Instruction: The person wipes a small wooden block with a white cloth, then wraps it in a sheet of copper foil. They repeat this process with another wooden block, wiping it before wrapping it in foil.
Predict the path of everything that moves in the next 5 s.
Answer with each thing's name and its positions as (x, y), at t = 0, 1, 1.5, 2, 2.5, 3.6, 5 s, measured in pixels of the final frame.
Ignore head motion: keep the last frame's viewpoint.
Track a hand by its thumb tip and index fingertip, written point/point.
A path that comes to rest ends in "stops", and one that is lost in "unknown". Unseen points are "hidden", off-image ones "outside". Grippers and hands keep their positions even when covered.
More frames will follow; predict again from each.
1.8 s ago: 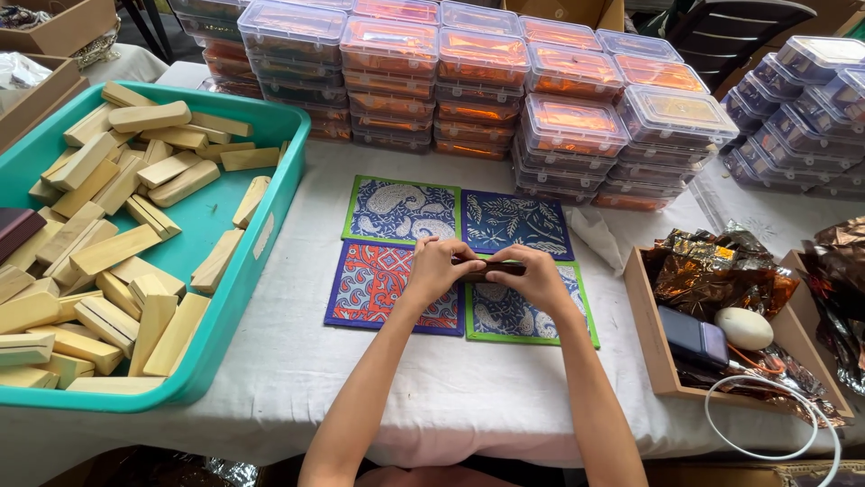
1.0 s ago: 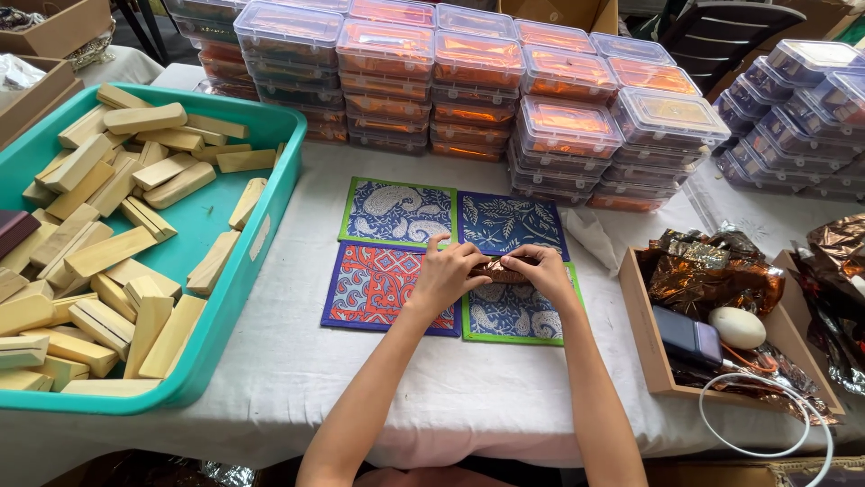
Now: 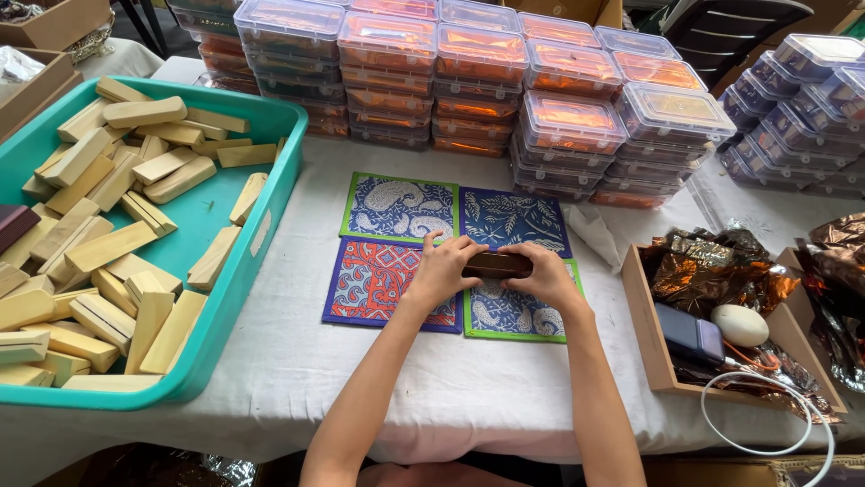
copper foil-wrapped block: (497, 265) (490, 262) (512, 213) (517, 202) (518, 198) stops
left hand: (483, 284)/(485, 250) (468, 281)/(469, 245) (488, 230)/(491, 197) (494, 219)/(497, 189) (499, 213)/(499, 185) (500, 198)/(501, 187) (504, 211)/(498, 172)
right hand: (504, 288)/(501, 252) (509, 286)/(510, 252) (531, 233)/(532, 201) (531, 220)/(541, 191) (531, 215)/(547, 189) (532, 217)/(539, 195) (532, 214)/(556, 186)

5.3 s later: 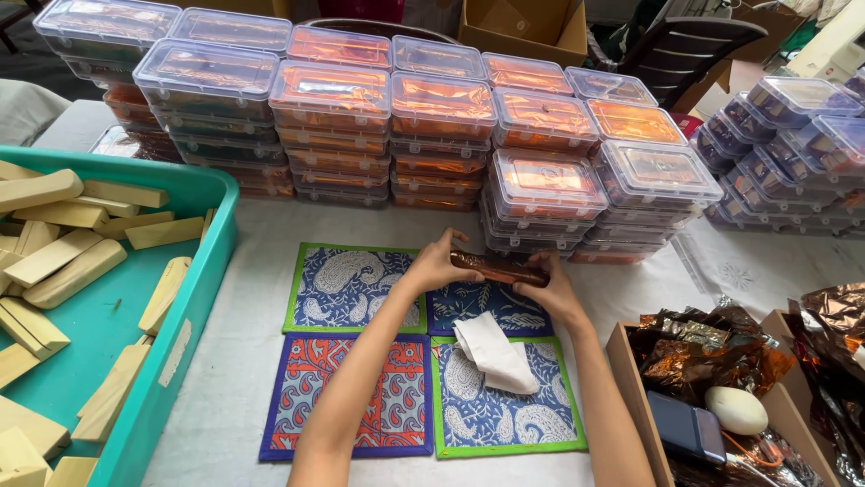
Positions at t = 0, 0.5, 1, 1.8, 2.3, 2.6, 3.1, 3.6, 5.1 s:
copper foil-wrapped block: (499, 268) (497, 261) (498, 269) (496, 266) (499, 266) (490, 272) (504, 287) stops
white cloth: (495, 354) (495, 354) (495, 354) (495, 354) (495, 354) (495, 354) (490, 337) (433, 337) (451, 329)
left hand: (480, 283)/(464, 240) (485, 264)/(461, 251) (474, 260)/(452, 234) (483, 261)/(462, 253) (464, 251)/(445, 238) (458, 263)/(450, 249) (469, 324)/(453, 295) (449, 347)/(437, 329) (447, 343)/(446, 315)
right hand: (515, 287)/(534, 259) (516, 271)/(528, 261) (518, 271)/(538, 259) (525, 258)/(536, 269) (547, 255)/(567, 259) (510, 289)/(525, 292) (486, 311)/(493, 304) (500, 333)/(480, 313) (493, 326)/(492, 302)

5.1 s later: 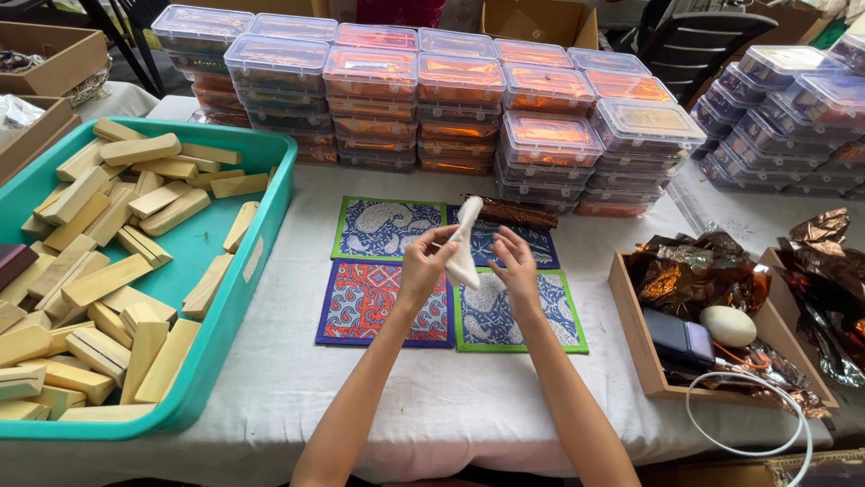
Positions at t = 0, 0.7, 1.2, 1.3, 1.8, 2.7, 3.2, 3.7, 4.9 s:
white cloth: (464, 243) (515, 250) stops
left hand: (459, 247)/(459, 231) (370, 207)/(361, 181) (170, 285)/(113, 260) (187, 282)/(156, 260) (176, 270)/(152, 264) (171, 209)/(158, 209) (228, 253)/(207, 238) (211, 262)/(196, 245) (450, 263)/(438, 247)
right hand: (499, 244)/(499, 231) (542, 239)/(502, 223) (537, 238)/(497, 224) (536, 237)/(496, 224) (539, 234)/(498, 221) (539, 234)/(500, 220) (539, 235)/(498, 223) (541, 236)/(500, 224) (542, 238)/(514, 221)

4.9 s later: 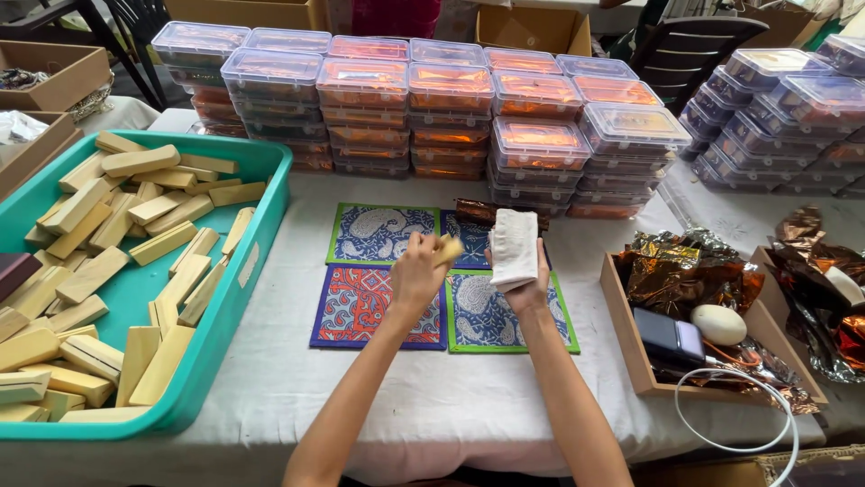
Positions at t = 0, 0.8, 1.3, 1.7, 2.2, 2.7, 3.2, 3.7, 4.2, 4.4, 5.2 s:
white cloth: (515, 248) (504, 272) (504, 268) (535, 247) (494, 280) (523, 254) (492, 278) (528, 247) (523, 248) (490, 276) (523, 243)
small wooden block: (449, 250) (505, 237) (475, 231) (508, 255) (469, 228) (480, 237) (458, 226) (488, 260) (484, 256) (446, 229) (457, 273)
small wooden block: (435, 256) (439, 247) (439, 247) (439, 247) (439, 247) (439, 247) (439, 247) (439, 247) (439, 247) (440, 244) (444, 233)
left hand: (451, 262)/(439, 247) (503, 280)/(487, 251) (479, 254)/(445, 208) (504, 278)/(505, 259) (497, 276)/(467, 218) (479, 253)/(473, 223) (492, 272)/(453, 218) (489, 255)/(483, 245) (513, 297)/(505, 257) (490, 273)/(463, 223) (450, 246)/(442, 227)
right hand: (540, 237)/(513, 221) (514, 237)/(501, 232) (497, 242)/(487, 238) (542, 230)/(531, 230) (501, 239)/(485, 231) (530, 230)/(522, 231) (493, 242)/(485, 234) (534, 231)/(526, 230) (531, 235)/(510, 238) (493, 242)/(481, 237) (537, 230)/(523, 226)

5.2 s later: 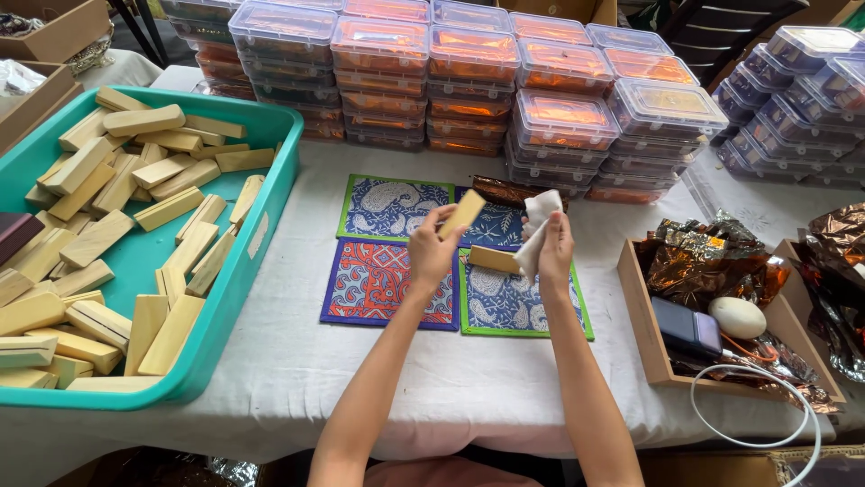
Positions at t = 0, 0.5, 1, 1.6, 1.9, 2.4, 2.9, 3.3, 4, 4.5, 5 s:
white cloth: (538, 227) (550, 230) (500, 259) (554, 235) (546, 227) (516, 247) (542, 228) (503, 258) (485, 231) (518, 222) (525, 233)
small wooden block: (495, 260) (495, 260) (495, 260) (495, 260) (495, 260) (495, 260) (495, 260) (495, 260) (495, 260) (506, 239) (514, 255)
small wooden block: (461, 215) (539, 247) (493, 219) (532, 251) (536, 256) (491, 227) (537, 260) (489, 220) (433, 214) (463, 267) (461, 269)
left hand: (462, 228)/(454, 207) (530, 283)/(530, 253) (494, 255)/(456, 196) (501, 251)/(509, 228) (529, 285)/(522, 234) (507, 255)/(471, 197) (532, 288)/(521, 228) (501, 258)/(472, 197) (432, 201)/(422, 182) (469, 243)/(457, 224) (511, 262)/(503, 225)
right hand: (554, 215)/(538, 209) (556, 216)/(533, 217) (505, 226)/(487, 226) (566, 217)/(551, 218) (563, 218)/(530, 221) (520, 222)/(507, 226) (557, 219)/(530, 222) (504, 227)/(489, 222) (479, 249)/(493, 223) (512, 227)/(518, 215) (542, 218)/(522, 235)

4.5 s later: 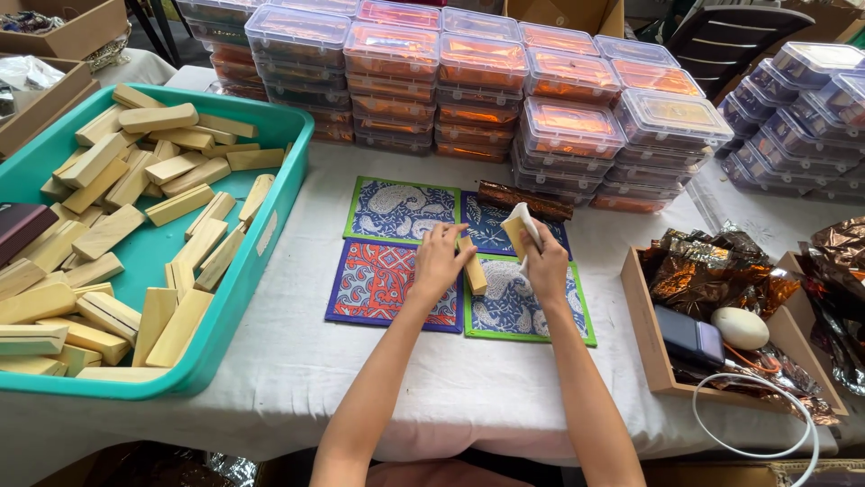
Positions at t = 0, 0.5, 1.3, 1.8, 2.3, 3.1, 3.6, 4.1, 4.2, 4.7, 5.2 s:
white cloth: (524, 227) (531, 239) (541, 230) (511, 268) (547, 244) (531, 230) (507, 274) (543, 252) (550, 243) (510, 268) (529, 264)
small wooden block: (519, 238) (527, 253) (537, 258) (500, 226) (547, 262) (528, 268) (504, 235) (530, 258) (542, 270) (509, 237) (513, 244)
left hand: (476, 247)/(464, 228) (517, 266)/(510, 230) (530, 286)/(529, 268) (505, 255)/(476, 204) (521, 270)/(530, 251) (534, 302)/(521, 235) (519, 273)/(482, 206) (507, 252)/(515, 236) (524, 271)/(531, 253) (513, 278)/(492, 213) (516, 260)/(504, 218)
right hand: (519, 232)/(524, 221) (548, 224)/(528, 241) (560, 226)/(529, 229) (522, 229)/(504, 227) (566, 225)/(550, 230) (555, 228)/(522, 237) (522, 232)/(499, 233) (556, 225)/(536, 237) (572, 225)/(550, 234) (533, 228)/(510, 225) (539, 226)/(520, 239)

